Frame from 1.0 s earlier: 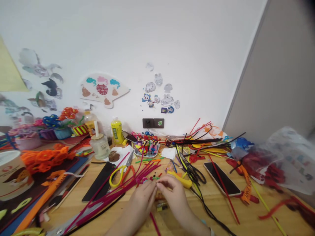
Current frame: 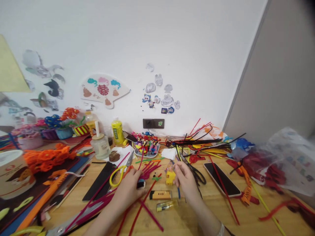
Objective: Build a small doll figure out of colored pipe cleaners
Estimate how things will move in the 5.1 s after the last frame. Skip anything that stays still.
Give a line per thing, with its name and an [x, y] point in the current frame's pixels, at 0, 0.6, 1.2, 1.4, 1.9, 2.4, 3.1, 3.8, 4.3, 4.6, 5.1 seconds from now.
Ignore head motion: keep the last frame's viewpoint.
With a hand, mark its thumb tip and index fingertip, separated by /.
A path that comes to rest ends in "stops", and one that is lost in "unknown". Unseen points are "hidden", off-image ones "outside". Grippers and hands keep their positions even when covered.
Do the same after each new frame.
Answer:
small pipe cleaner doll: [146, 184] [150, 180] [155, 180] [152, 177] [154, 178] [155, 179] [156, 180] [156, 181] [157, 181] [150, 173] [149, 177]
short black pipe cleaner: [178, 187] [164, 188] [167, 182] [162, 176] hidden hidden [166, 180] [170, 181] [168, 185] [161, 182] [159, 184]
right hand: [175, 166]/[173, 169] [154, 191]/[156, 185] [162, 180]/[160, 179] [166, 179]/[159, 178] [162, 183]/[157, 186] [160, 182]/[160, 188] [164, 181]/[165, 182] [166, 183]/[164, 185] [167, 183]/[166, 188] [169, 180]/[167, 185] [162, 185]/[160, 189]

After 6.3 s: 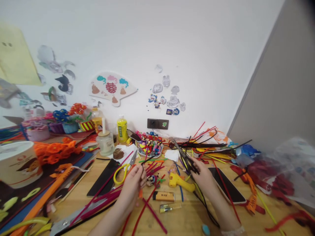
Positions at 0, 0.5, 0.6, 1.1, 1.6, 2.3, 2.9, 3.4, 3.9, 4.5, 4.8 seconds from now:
small pipe cleaner doll: [152, 180] [152, 180] [152, 180] [152, 180] [152, 180] [152, 180] [152, 180] [152, 180] [152, 180] [154, 179] [153, 173]
short black pipe cleaner: [148, 160] [145, 158] [145, 160] [144, 158] [145, 163] [146, 165] [148, 167] [150, 168] [144, 164] [143, 168] [142, 171]
black-handled scissors: [188, 163] [165, 182] [164, 182] [169, 185] [167, 185] [163, 188] [162, 189] [164, 185] [191, 165] [197, 174] [197, 174]
yellow glue gun: [180, 182] [180, 182] [180, 182] [180, 182] [180, 182] [180, 182] [180, 182] [180, 182] [180, 182] [176, 178] [180, 171]
orange lighter: [164, 196] [164, 196] [164, 196] [164, 196] [164, 196] [164, 196] [159, 200] [160, 200] [163, 198] stops
left hand: [145, 165]/[143, 171] [142, 165]/[140, 172] [146, 168]/[143, 175] [141, 164]/[141, 168] [150, 171]/[148, 174] [150, 171]/[148, 176] [151, 171]/[149, 178] [153, 171]/[150, 178] [148, 170]/[145, 174] [153, 184]/[154, 181] [154, 175]/[145, 177]
right hand: [191, 170]/[189, 157] [171, 207]/[166, 176] [169, 206]/[164, 177] [173, 207]/[168, 178] [169, 205]/[164, 178] [164, 205]/[160, 184] [159, 201]/[157, 184] [162, 194]/[158, 185] [197, 173]/[195, 169] [182, 184]/[177, 173] [184, 178]/[180, 165]

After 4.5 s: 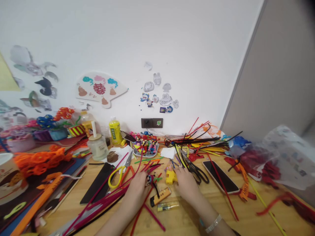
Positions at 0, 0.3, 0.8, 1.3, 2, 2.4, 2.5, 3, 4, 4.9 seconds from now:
small pipe cleaner doll: [149, 179] [147, 173] [143, 170] [138, 172] [140, 174] stops
short black pipe cleaner: [138, 170] [137, 172] [133, 172] [131, 171] [134, 172] stops
yellow glue gun: [171, 176] [174, 169] [180, 165] [167, 176] [167, 176] [167, 176] [167, 176] [167, 175] [170, 173] [171, 173]
left hand: [149, 184]/[150, 181] [150, 175]/[141, 178] [144, 173]/[141, 170] [143, 171]/[140, 170] [146, 173]/[142, 173] [146, 173]/[141, 174] [146, 173]/[141, 174] [145, 173]/[141, 173] [145, 173]/[142, 172] [145, 173]/[142, 170]
right hand: [178, 181]/[173, 171] [180, 175]/[176, 162] [176, 167]/[174, 172] [165, 177]/[165, 182] [165, 177]/[165, 180] [165, 177]/[165, 179] [165, 177]/[165, 180] [166, 176]/[167, 183] [169, 174]/[170, 181] [169, 175]/[170, 177]

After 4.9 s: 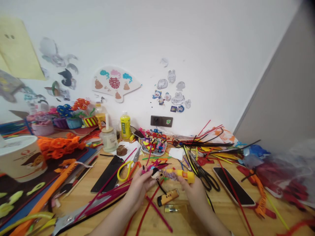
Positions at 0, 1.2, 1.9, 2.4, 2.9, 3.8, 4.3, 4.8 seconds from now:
small pipe cleaner doll: [155, 172] [175, 221] [168, 186] [166, 180] stops
short black pipe cleaner: [144, 168] [170, 199] [176, 181] [170, 184] [171, 186] [169, 181] hidden hidden
left hand: [155, 170]/[151, 168] [176, 225]/[183, 205] [170, 187]/[169, 174] [167, 181]/[167, 173] [171, 192]/[169, 176] [169, 188]/[167, 173] [164, 180]/[168, 174] [165, 180]/[168, 173]
right hand: [178, 176]/[179, 178] [169, 193]/[170, 195] [181, 175]/[182, 180] [174, 181]/[175, 186] [175, 181]/[174, 184] [172, 185]/[171, 181] stops

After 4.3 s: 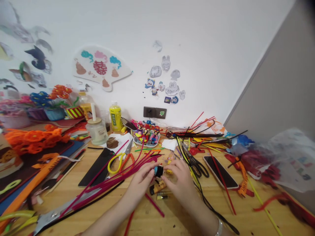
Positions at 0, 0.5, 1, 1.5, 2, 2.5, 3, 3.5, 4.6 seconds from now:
left hand: [156, 171]/[160, 165] [157, 171]/[160, 164] [157, 171]/[161, 164] [158, 172]/[160, 164] [159, 172]/[161, 166] [159, 172]/[161, 165] [159, 173]/[160, 166] [160, 175]/[160, 165] [160, 176]/[158, 168]

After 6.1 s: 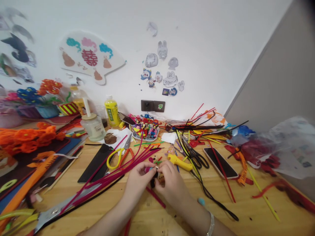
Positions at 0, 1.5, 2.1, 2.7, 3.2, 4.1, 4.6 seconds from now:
small pipe cleaner doll: [155, 172] [153, 167] [154, 169] [154, 167] [156, 164] [152, 169] [154, 167]
left hand: [157, 167]/[155, 167] [157, 168]/[153, 162] [157, 164]/[153, 163] [160, 173]/[157, 162] [158, 166]/[155, 158] [153, 160]/[154, 159] [154, 163]/[154, 157]
right hand: [160, 179]/[156, 174] [160, 173]/[160, 161] [158, 174]/[158, 162] [158, 174]/[155, 168] [158, 171]/[156, 163] [158, 169]/[157, 166] [160, 168]/[158, 163]

